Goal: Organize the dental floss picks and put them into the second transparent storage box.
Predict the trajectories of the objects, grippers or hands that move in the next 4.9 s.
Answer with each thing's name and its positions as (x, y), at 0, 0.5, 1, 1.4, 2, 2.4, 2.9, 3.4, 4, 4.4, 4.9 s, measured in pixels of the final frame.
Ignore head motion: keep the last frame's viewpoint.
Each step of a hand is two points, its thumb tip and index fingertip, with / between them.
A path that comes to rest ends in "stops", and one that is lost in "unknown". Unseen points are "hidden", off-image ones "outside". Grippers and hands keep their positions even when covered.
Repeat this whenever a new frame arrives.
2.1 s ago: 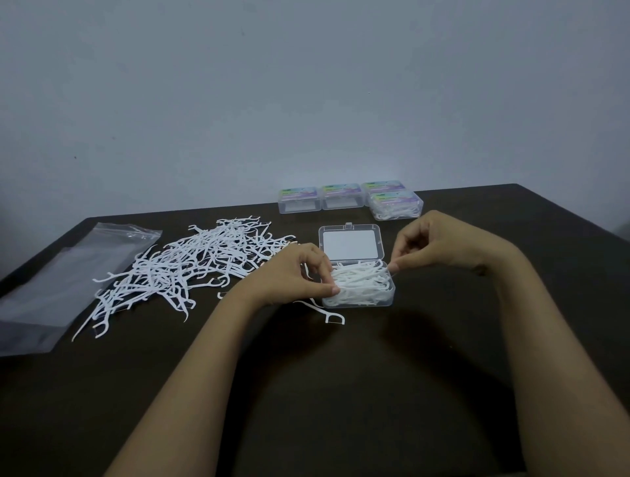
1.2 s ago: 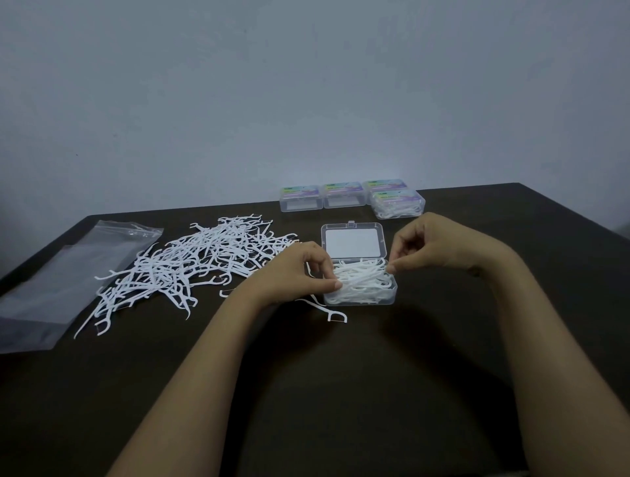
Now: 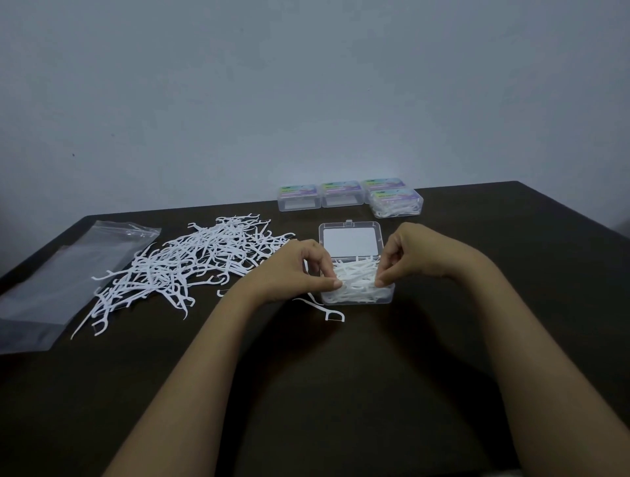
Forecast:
left hand: (341, 285)/(336, 285) (342, 284)/(336, 283) (342, 288)/(338, 286) (344, 288)/(338, 286) (343, 285)/(344, 276) (343, 288)/(341, 284) (341, 276)/(344, 245) (341, 280)/(342, 243) (332, 297)/(328, 263) (332, 300)/(323, 248) (334, 295)/(323, 261)
right hand: (371, 283)/(371, 280) (371, 285)/(371, 283) (369, 274)/(397, 273) (373, 278)/(373, 276) (373, 282)/(374, 280) (370, 284)/(379, 280) (373, 259)/(404, 287) (366, 282)/(396, 294) (378, 290)/(374, 256) (380, 293)/(369, 250) (377, 289)/(372, 254)

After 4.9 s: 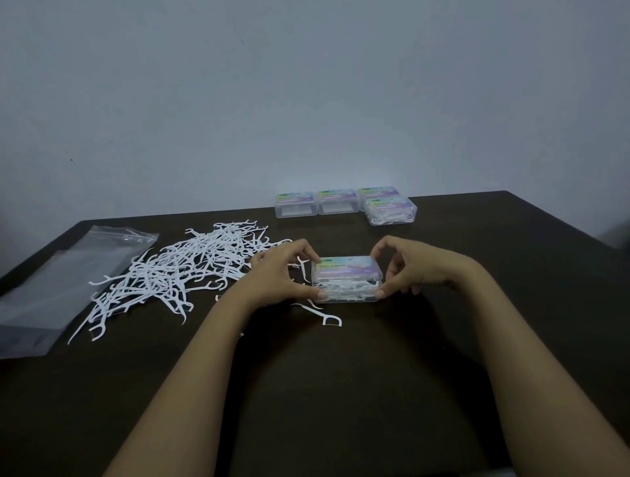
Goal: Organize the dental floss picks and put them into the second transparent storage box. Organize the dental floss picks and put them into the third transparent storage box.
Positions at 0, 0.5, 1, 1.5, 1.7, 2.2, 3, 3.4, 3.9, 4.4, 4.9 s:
clear plastic floss box with pastel label: (346, 278) (349, 275) (357, 271) (365, 263) (370, 256) (390, 242) (416, 222) stops
clear plastic floss box with pastel label: (337, 202) (337, 202) (337, 202) (337, 202) (337, 202) (337, 202) (337, 202) (340, 198) (345, 213) (358, 243) (344, 251)
left hand: (332, 300)/(321, 266) (332, 287)/(333, 271) (339, 278)/(342, 265) (344, 271)/(350, 256) (354, 272)/(359, 250) (378, 260)/(380, 234) (404, 215)/(397, 209) (336, 219)/(336, 188) (341, 225)/(343, 209) (346, 247)/(349, 235) (331, 255)/(341, 248)
right hand: (373, 295)/(367, 260) (364, 268)/(367, 257) (369, 265)/(373, 254) (376, 256)/(379, 244) (384, 245)/(387, 229) (433, 227)/(426, 233) (438, 231)/(428, 246) (432, 230)/(423, 246) (428, 218)/(420, 242) (356, 248)/(355, 236) (346, 261)/(341, 245)

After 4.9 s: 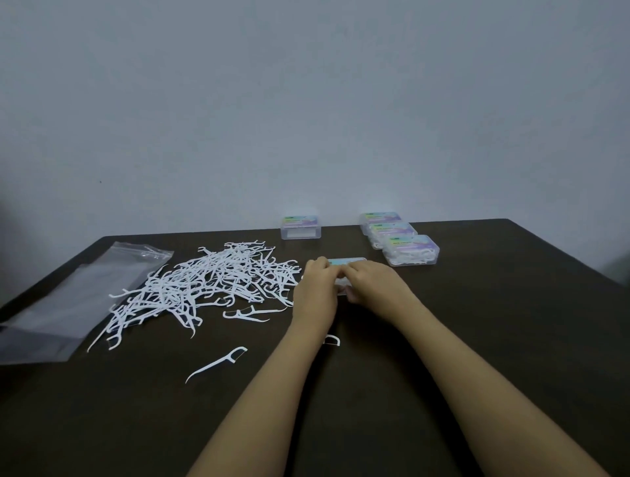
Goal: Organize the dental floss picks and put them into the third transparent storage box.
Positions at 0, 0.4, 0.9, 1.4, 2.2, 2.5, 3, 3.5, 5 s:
clear plastic floss box with pastel label: (345, 274) (334, 278) (351, 284) (354, 295) (354, 288) stops
white floss pick: hidden hidden hidden hidden hidden (303, 312) (301, 317) (303, 318) (344, 257)
left hand: (332, 277)/(342, 271) (335, 281)/(332, 271) (347, 299)/(308, 250) (349, 305)/(311, 249) (282, 286)/(260, 272) (289, 296)/(273, 288) (269, 310)/(264, 305) (269, 316)/(274, 313) (286, 319)/(286, 320)
right hand: (346, 284)/(342, 268) (349, 290)/(326, 265) (365, 273)/(356, 251) (353, 267)/(351, 265) (293, 327)/(306, 304) (305, 318)/(316, 313) (314, 313)/(317, 309) (317, 315)/(321, 309) (352, 266)/(352, 263)

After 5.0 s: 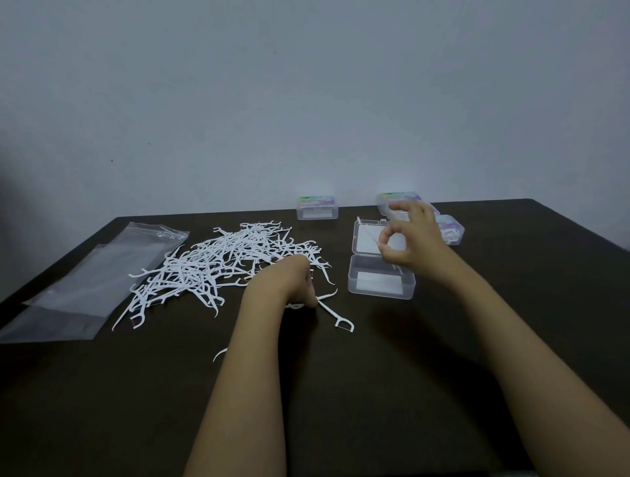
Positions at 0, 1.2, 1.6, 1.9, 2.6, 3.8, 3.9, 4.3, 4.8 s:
white floss pick: (370, 236) (379, 284) (379, 284) (379, 284) (379, 284) hidden hidden hidden hidden
small bunch of white floss picks: (333, 313) (321, 261) (333, 234) (336, 231) (379, 252) (382, 278) stops
small bunch of white floss picks: hidden hidden hidden hidden hidden (278, 307) (278, 307) (277, 293) (288, 295)
left hand: (309, 299)/(310, 300) (308, 264)/(313, 270) (329, 237)/(328, 239) (333, 226)/(334, 229) (364, 245)/(367, 243) (247, 356)/(241, 289) (250, 351)/(248, 291) (248, 294)/(249, 282) (268, 292)/(261, 293)
right hand: (377, 245)/(377, 243) (372, 247)/(374, 246) (356, 251)/(357, 246) (341, 250)/(341, 250) (390, 253)/(393, 252) (279, 305)/(290, 260) (280, 299)/(290, 260) (284, 289)/(281, 282) (309, 281)/(303, 287)

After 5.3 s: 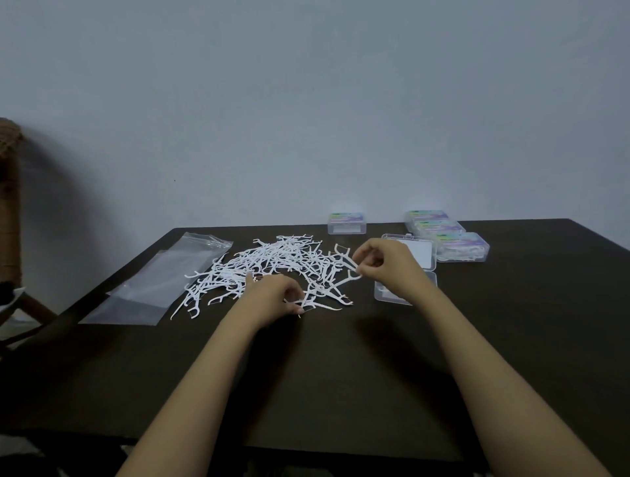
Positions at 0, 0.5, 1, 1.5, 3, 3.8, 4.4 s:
small bunch of white floss picks: (348, 267) (380, 260) (404, 287) (404, 287) hidden hidden hidden
white floss pick: hidden hidden (319, 379) (319, 379) (326, 345) (361, 273) hidden
small bunch of white floss picks: hidden hidden hidden hidden (324, 302) (401, 243) (398, 272)
left hand: (305, 304)/(303, 294) (316, 304)/(318, 296) (320, 298)/(328, 299) (378, 271)/(385, 266) (309, 347)/(310, 340) (352, 269)/(357, 270) (354, 268)/(354, 266)
right hand: (358, 268)/(353, 261) (392, 260)/(386, 254) (412, 270)/(406, 267) (413, 254)/(407, 253) (337, 299)/(334, 305) (390, 248)/(390, 245) (404, 273)/(397, 263)

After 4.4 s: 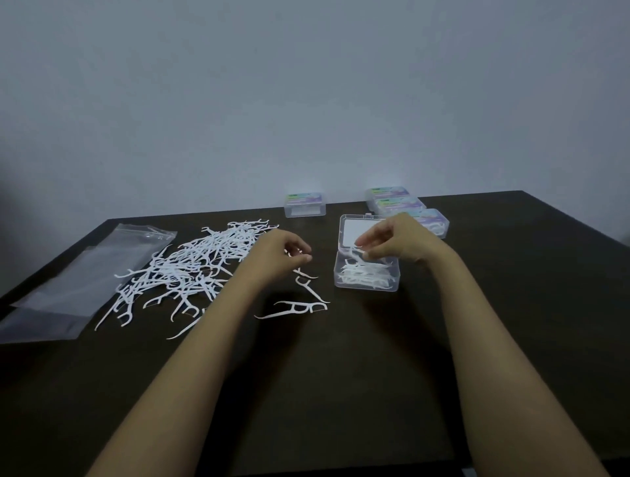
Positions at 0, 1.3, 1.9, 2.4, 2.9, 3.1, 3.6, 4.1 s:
white floss pick: hidden (281, 296) (291, 298) (335, 239) (350, 255) hidden hidden hidden
white floss pick: hidden (260, 294) (269, 290) (290, 273) (319, 231) (353, 230) (373, 259) hidden
left hand: (310, 254)/(310, 252) (258, 293)/(258, 284) (270, 294)/(265, 291) (277, 275)/(268, 277) (319, 234)/(316, 234) (353, 230)/(350, 228) (371, 244)/(360, 239) (315, 257)/(313, 254)
right hand: (363, 257)/(355, 246) (301, 294)/(293, 295) (313, 289)/(310, 292) (335, 248)/(332, 242) (357, 256)/(353, 252) (377, 240)/(370, 235) (398, 240)/(386, 238) (382, 259)/(379, 258)

